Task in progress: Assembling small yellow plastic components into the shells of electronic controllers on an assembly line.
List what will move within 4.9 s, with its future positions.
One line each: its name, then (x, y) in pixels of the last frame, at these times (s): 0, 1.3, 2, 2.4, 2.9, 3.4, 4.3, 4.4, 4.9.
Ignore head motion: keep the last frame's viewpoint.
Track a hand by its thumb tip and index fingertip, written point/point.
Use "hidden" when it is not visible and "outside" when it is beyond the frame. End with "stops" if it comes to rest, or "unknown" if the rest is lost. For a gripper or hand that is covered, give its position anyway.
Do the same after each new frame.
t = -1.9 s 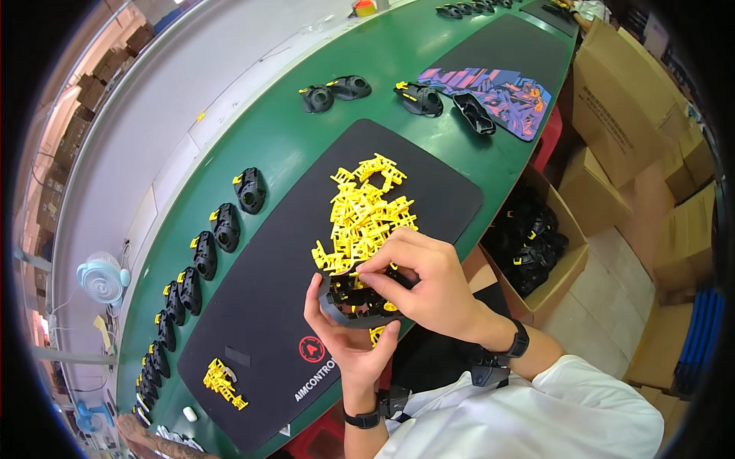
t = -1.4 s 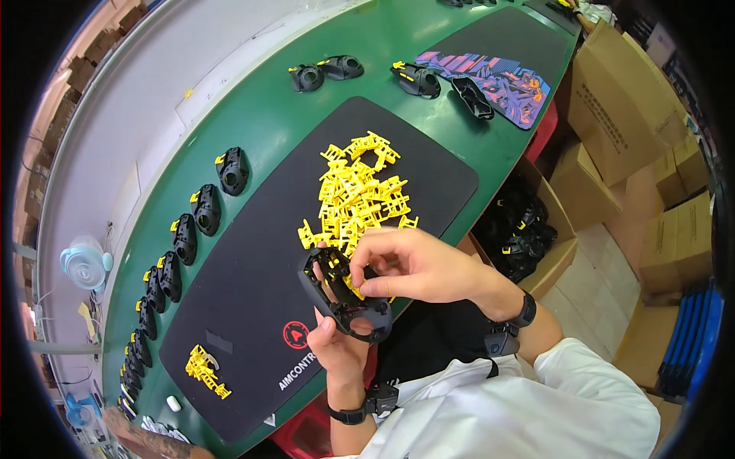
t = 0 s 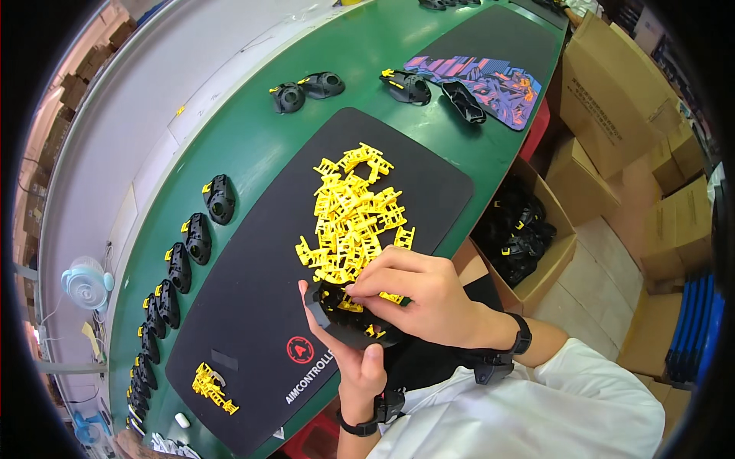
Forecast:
black plastic shell: (349, 316) (320, 325) (238, 185) (234, 184) (226, 182) stops
black plastic shell: (288, 98) (288, 98) (288, 98) (286, 98) (257, 190) (310, 293) (324, 301) (325, 302) (325, 308)
small yellow plastic clip: hidden hidden hidden (380, 165) (367, 182) (310, 252) hidden hidden hidden
left hand: (377, 347)/(298, 290) (279, 314)/(320, 301) (245, 173)/(219, 171) (284, 105)/(258, 97) (216, 206)/(226, 177) (345, 306)/(276, 245) (295, 302)/(297, 254) (295, 303)/(298, 247) (307, 302)/(302, 263)
right hand: (364, 299)/(357, 289) (348, 364)/(343, 336) (347, 201)/(340, 188) (383, 152)/(370, 157) (373, 185)/(357, 175) (325, 255)/(324, 242) (340, 292)/(332, 281) (337, 300)/(334, 287) (359, 335)/(343, 316)

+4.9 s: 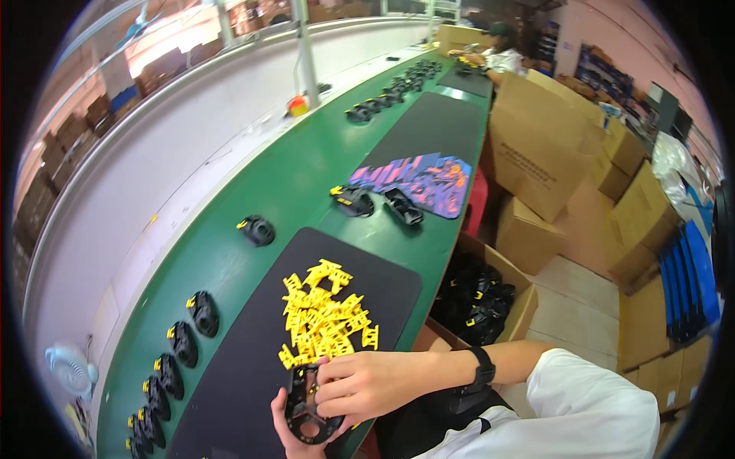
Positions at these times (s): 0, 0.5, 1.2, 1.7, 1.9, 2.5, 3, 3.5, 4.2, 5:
black plastic shell: (312, 403) (287, 370) (234, 334) (207, 311) (198, 303) stops
black plastic shell: (257, 229) (257, 229) (249, 238) (243, 267) (270, 290) (280, 312) (272, 317) (280, 318) (276, 339) (266, 313)
small yellow plastic clip: hidden hidden (304, 277) (298, 274) (298, 288) (289, 298) (282, 314) (292, 314) (293, 324) hidden
left hand: (296, 403)/(284, 371) (249, 366)/(263, 346) (259, 226)/(232, 216) (234, 276)/(216, 237) (274, 314)/(222, 255) (306, 343)/(234, 260) (249, 320)/(258, 261) (253, 317)/(269, 260) (251, 341)/(267, 263) (239, 291)/(277, 288)
right hand: (348, 423)/(329, 409) (318, 385)/(302, 359) (308, 283)/(313, 274) (307, 274)/(304, 266) (311, 284)/(304, 269) (302, 293)/(299, 280) (292, 322)/(297, 308) (301, 319)/(303, 305) (300, 339)/(317, 312) (299, 347)/(294, 323)

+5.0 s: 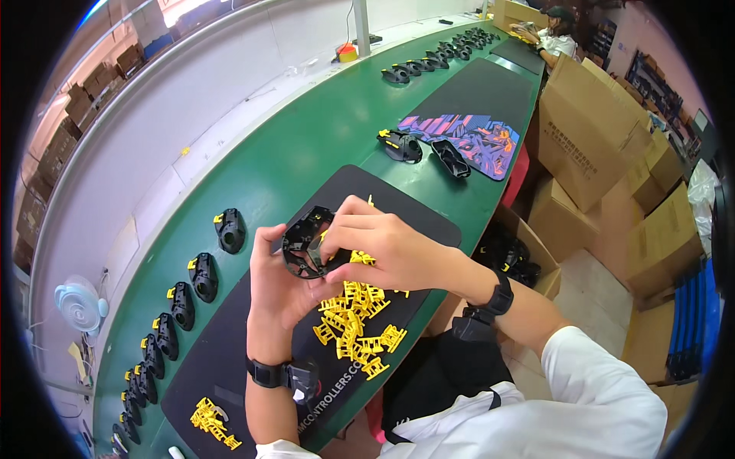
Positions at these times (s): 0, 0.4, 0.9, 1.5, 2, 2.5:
black plastic shell: (310, 242) (265, 212) (274, 215) stops
pile of yellow plastic clips: (358, 310) (358, 310) (358, 310) (351, 247) (347, 254) (345, 262)
left hand: (279, 222)/(322, 221) (278, 217)/(246, 200) (362, 309)/(304, 238) (363, 288)/(334, 250) (342, 279)/(309, 253) (316, 285)/(292, 263)
right hand: (337, 286)/(335, 259) (341, 216)/(330, 195) (359, 213)/(340, 198) (344, 252)/(343, 223) (341, 261)/(340, 221) (317, 207)/(309, 210)

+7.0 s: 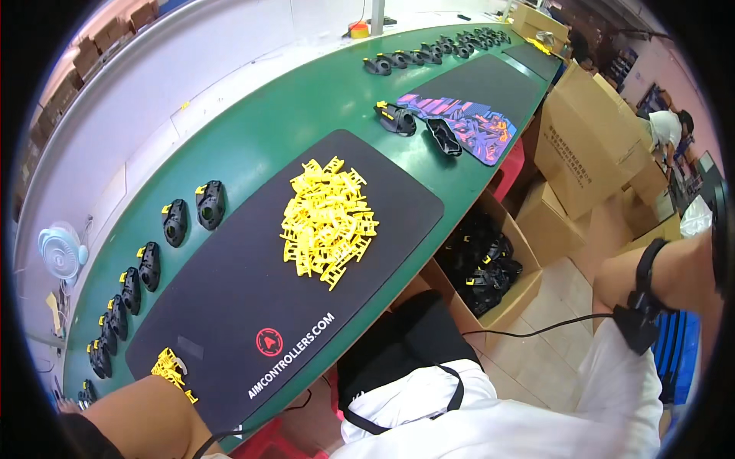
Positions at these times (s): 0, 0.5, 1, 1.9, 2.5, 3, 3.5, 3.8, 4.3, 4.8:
black plastic shell: (377, 65) (377, 65) (377, 65) (377, 65) (359, 80) (251, 65) (267, 52) (270, 52) (267, 60) (248, 75)
small yellow plastic clip: hidden hidden hidden (349, 113) (366, 107) (298, 65) (278, 55) (279, 59) (275, 70) (260, 88)

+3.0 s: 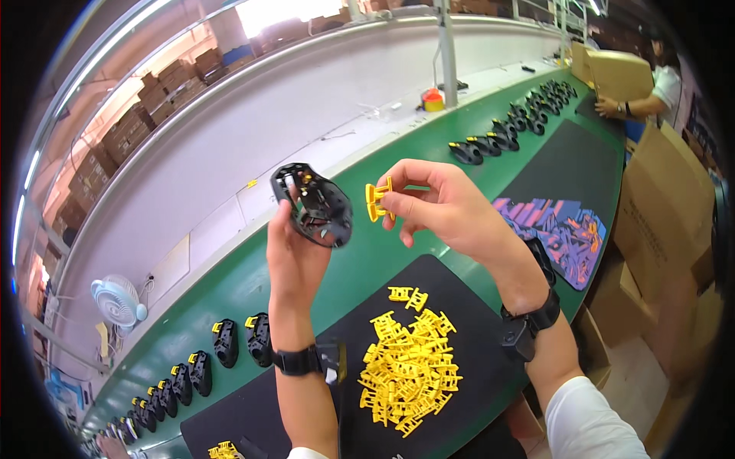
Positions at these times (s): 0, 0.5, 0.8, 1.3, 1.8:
black plastic shell: (312, 205) (332, 200) (337, 199) (333, 209) (311, 218)
small yellow plastic clip: (378, 200) (348, 187) (350, 189) (347, 203) (329, 228)
left hand: (279, 200)/(310, 178) (349, 228)/(306, 152) (354, 224)/(307, 151) (307, 202)/(307, 161) (282, 191)/(324, 184)
right hand: (388, 194)/(380, 197) (366, 183)/(362, 168) (364, 185)/(357, 169) (362, 198)/(356, 179) (339, 255)/(334, 227)

